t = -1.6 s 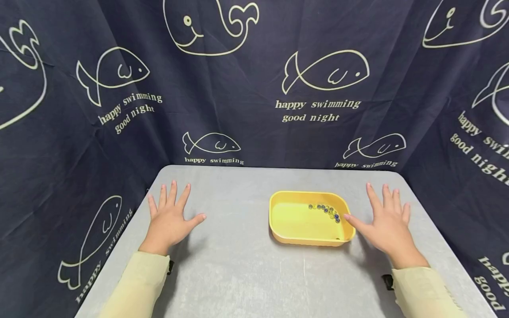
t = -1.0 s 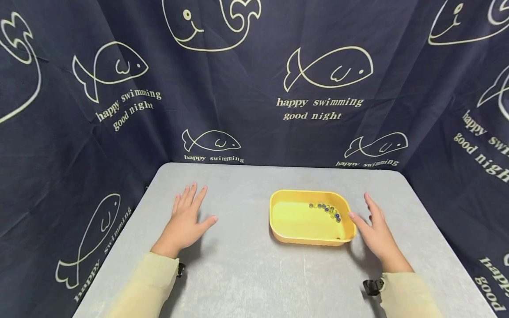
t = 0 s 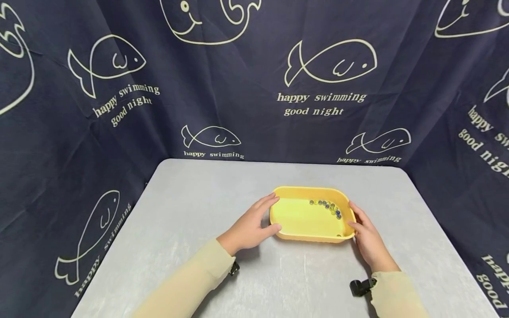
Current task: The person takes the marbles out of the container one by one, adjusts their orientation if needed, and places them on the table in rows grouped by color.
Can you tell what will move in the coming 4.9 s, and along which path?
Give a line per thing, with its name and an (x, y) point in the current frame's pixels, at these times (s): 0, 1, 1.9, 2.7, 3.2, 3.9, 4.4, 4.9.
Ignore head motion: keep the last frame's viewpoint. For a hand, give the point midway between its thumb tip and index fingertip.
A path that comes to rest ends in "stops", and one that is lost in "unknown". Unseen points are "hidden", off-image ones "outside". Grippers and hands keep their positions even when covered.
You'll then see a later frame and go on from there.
teal-blue glass marble: (312, 202) (312, 202) (312, 202) (311, 202) (314, 203) (319, 204) (315, 203) (281, 202)
left hand: (284, 211) (322, 200) (320, 201) (319, 204) (317, 209) (324, 207) (321, 206) (287, 203)

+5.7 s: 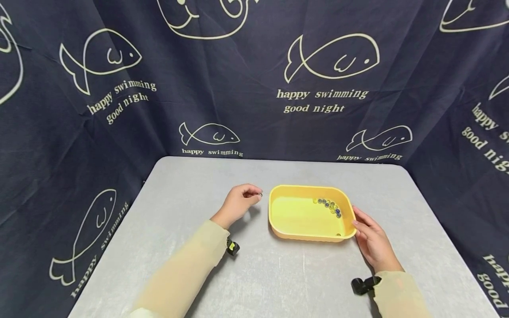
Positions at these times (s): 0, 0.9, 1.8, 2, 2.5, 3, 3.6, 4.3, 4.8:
teal-blue glass marble: (261, 194) (259, 203) stops
left hand: (266, 195) (264, 204) (265, 207) (265, 207) (265, 205) (265, 196) (306, 201) (347, 220) (350, 218)

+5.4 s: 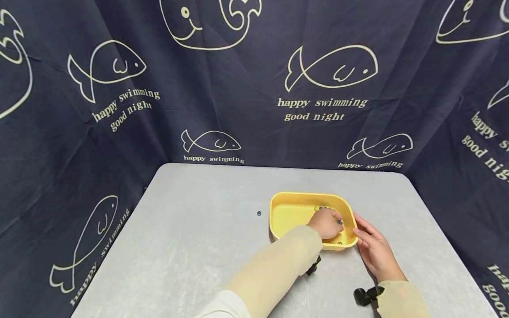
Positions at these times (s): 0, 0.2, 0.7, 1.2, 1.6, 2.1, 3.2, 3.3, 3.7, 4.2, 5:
blue glass marble: (340, 223) (340, 223) (340, 223) hidden hidden hidden (324, 219) (318, 217) (285, 211) (248, 201) (242, 209)
left hand: (349, 224) (349, 224) (348, 226) (347, 228) (346, 229) (348, 230) (331, 221) (325, 220) (292, 213) (253, 204) (247, 211)

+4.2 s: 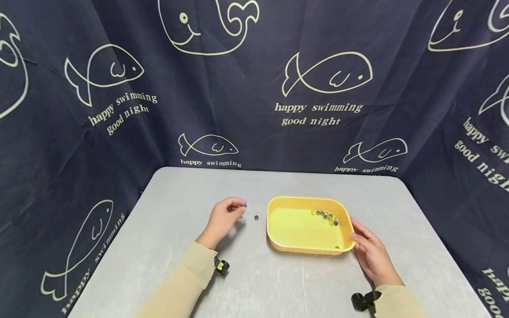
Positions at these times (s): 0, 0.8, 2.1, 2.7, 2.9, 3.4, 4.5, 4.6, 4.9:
blue glass marble: (245, 205) (239, 213) stops
left hand: (251, 207) (244, 215) (245, 216) (245, 217) (245, 217) (244, 214) (288, 217) (297, 222) (316, 230)

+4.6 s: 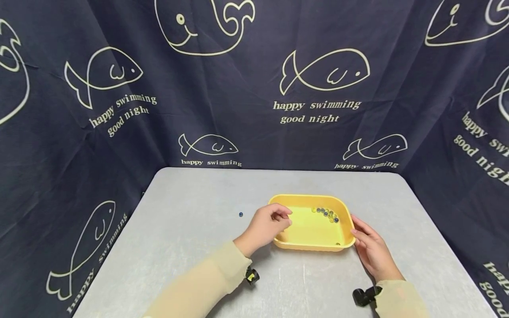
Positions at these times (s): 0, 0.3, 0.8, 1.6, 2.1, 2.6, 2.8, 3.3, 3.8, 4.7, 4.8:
left hand: (296, 219) (316, 227) (342, 225) (344, 220) (346, 224) (346, 222) (346, 222) (341, 225) (343, 227) (348, 226) (347, 226)

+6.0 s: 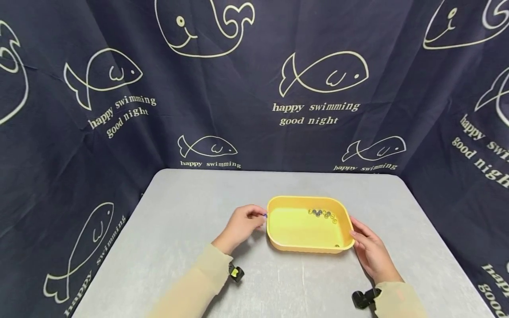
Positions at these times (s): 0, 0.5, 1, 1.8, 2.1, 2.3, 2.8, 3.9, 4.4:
dark blue glass marble: (265, 215) (227, 207) (222, 212) stops
left hand: (271, 217) (232, 209) (227, 214) (226, 215) (226, 216) (226, 216) (226, 216) (279, 212) (309, 224)

